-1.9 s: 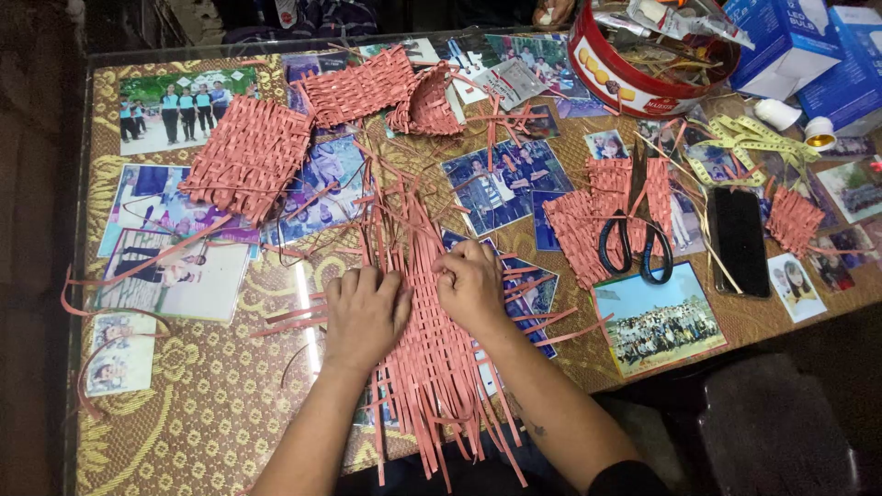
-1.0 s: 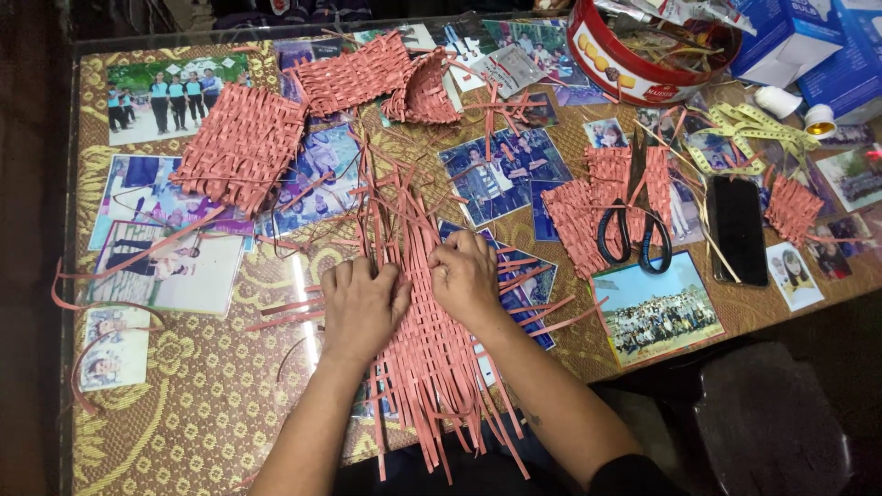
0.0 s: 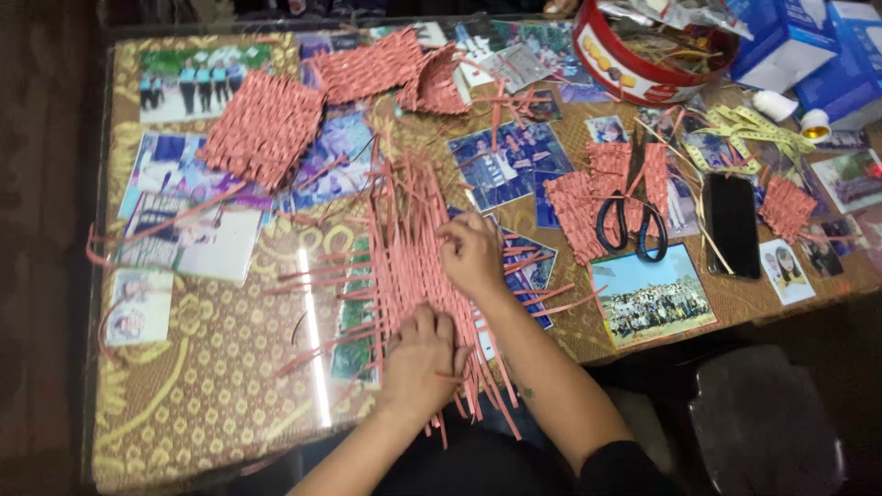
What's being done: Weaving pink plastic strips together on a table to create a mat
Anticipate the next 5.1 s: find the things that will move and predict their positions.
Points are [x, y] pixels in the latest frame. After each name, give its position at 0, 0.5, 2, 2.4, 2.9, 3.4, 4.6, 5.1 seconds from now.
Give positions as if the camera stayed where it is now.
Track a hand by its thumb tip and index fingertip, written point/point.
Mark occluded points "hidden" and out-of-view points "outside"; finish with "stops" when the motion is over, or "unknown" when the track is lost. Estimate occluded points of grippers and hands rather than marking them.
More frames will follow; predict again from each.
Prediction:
unfinished pink woven mat with loose strip ends: [420, 287] [413, 278] [383, 291] stops
left hand: [473, 347]/[439, 316] [399, 349]/[403, 335] [398, 257]/[382, 233] [400, 260]/[389, 237] [402, 262]/[387, 241] [402, 265]/[391, 247] [401, 271]/[386, 256] [402, 270]/[387, 256]
right hand: [452, 243]/[440, 236] [458, 272]/[459, 259] [410, 252]/[403, 239] [415, 241]/[402, 223] [414, 242]/[402, 225] [417, 221]/[404, 203] [374, 204]/[379, 208] [407, 207]/[388, 217]

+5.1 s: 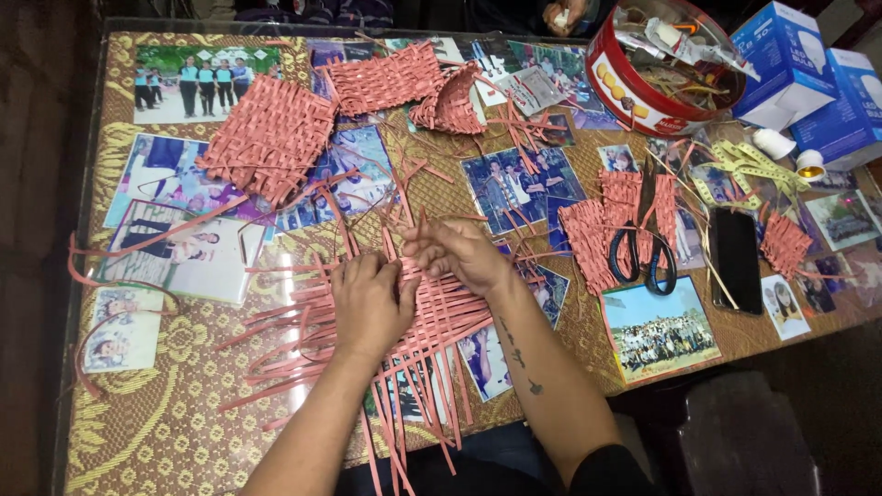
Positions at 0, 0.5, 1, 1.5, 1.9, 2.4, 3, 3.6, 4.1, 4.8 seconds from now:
right hand: [428, 222]/[405, 231] [422, 267]/[412, 235] [426, 307]/[422, 295] [418, 246]/[420, 233] [416, 246]/[418, 233] [417, 253]/[418, 245] [420, 249]/[420, 243] [420, 255]/[422, 250] stops

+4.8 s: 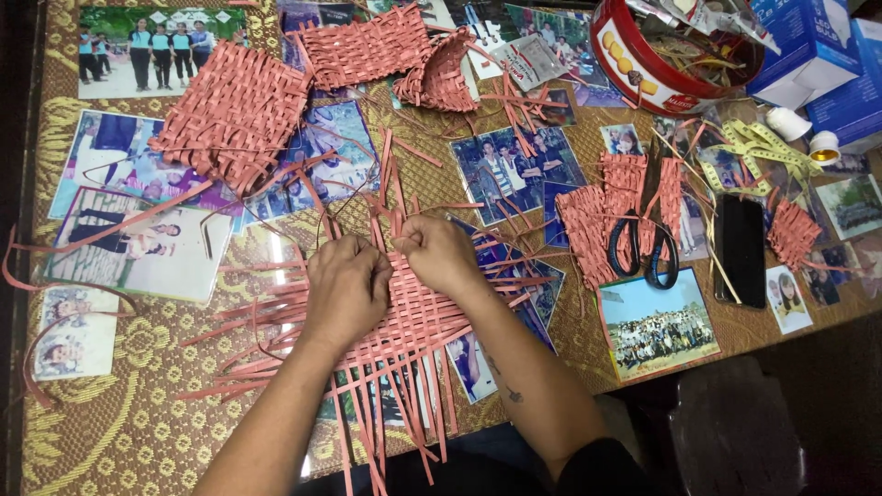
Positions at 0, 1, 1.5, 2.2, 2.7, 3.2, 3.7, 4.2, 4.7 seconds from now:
unfinished pink woven mat with loose strip ends: [386, 306] [387, 306] [387, 307] [387, 309] [386, 309] [388, 310] [388, 308] [394, 305] [388, 324]
left hand: [384, 280]/[380, 283] [392, 284]/[381, 276] [394, 284]/[383, 277] [394, 284]/[382, 279] [387, 283]/[380, 281] [390, 286]/[388, 280] [385, 281]/[377, 283] [396, 286]/[384, 277] [389, 318]/[385, 297]
right hand: [403, 245]/[402, 246] [406, 254]/[405, 250] [402, 251]/[400, 247] [401, 257]/[404, 256] [401, 253]/[402, 250] [403, 252]/[407, 251] [396, 259]/[398, 256] [411, 225]/[411, 207] [429, 282]/[428, 278]

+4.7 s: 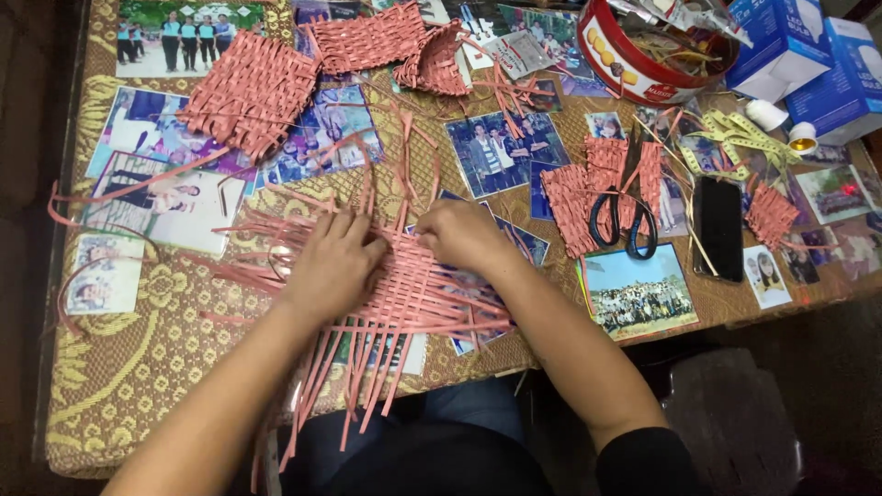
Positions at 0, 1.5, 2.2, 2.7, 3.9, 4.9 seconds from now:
unfinished pink woven mat with loose strip ends: [383, 276] [351, 276] [320, 225] [277, 187] [314, 127] [349, 124]
left hand: [383, 268]/[380, 248] [306, 354]/[299, 301] outside [373, 323]/[379, 285] [344, 170]/[348, 165] [367, 186]/[360, 177]
right hand: [422, 241]/[421, 239] [417, 311]/[417, 302] [382, 260]/[380, 261] [346, 232]/[345, 229] [369, 189]/[370, 185] [381, 186]/[384, 181]

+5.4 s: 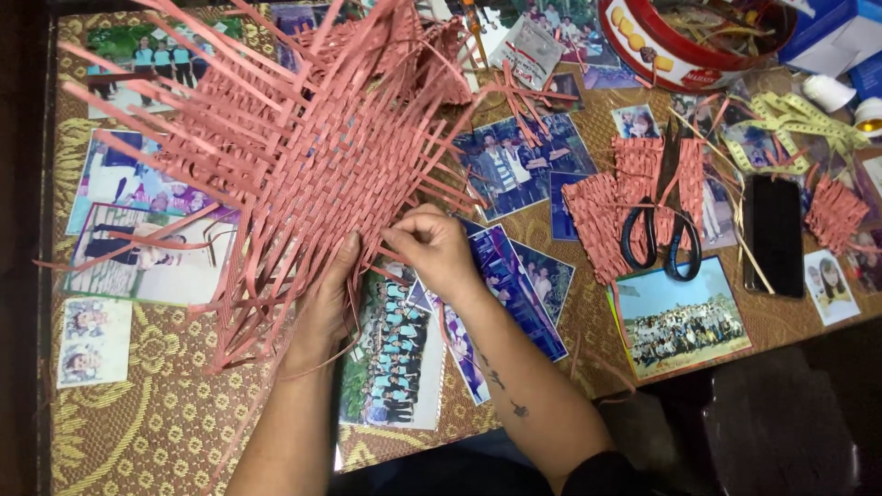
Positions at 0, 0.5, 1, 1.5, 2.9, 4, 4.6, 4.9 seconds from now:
left hand: [375, 233]/[368, 215] [376, 235]/[366, 211] [367, 241]/[364, 216] [375, 240]/[372, 216] [374, 245]/[383, 222] [378, 238]/[368, 217] [387, 240]/[376, 218] [391, 228]/[383, 217]

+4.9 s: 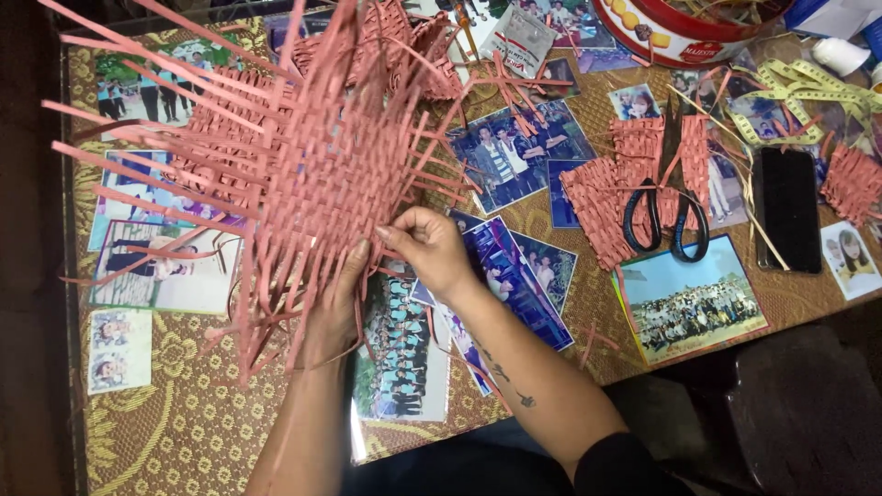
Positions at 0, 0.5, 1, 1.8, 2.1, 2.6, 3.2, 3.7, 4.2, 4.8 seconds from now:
left hand: [379, 224]/[373, 214] [399, 227]/[388, 213] [366, 251]/[358, 241] [388, 235]/[380, 214] [354, 236]/[350, 218] [340, 251]/[341, 236] [354, 240]/[354, 219] [359, 241]/[355, 221] [356, 245]/[361, 228] [367, 239]/[383, 219]
right hand: [379, 231]/[385, 232] [366, 232]/[380, 235] [368, 231]/[382, 235] [365, 238]/[381, 239] [372, 260]/[385, 242] [373, 243]/[376, 244] [369, 237]/[380, 226] [376, 240]/[385, 241] [380, 241]/[388, 244] [374, 232]/[383, 233]

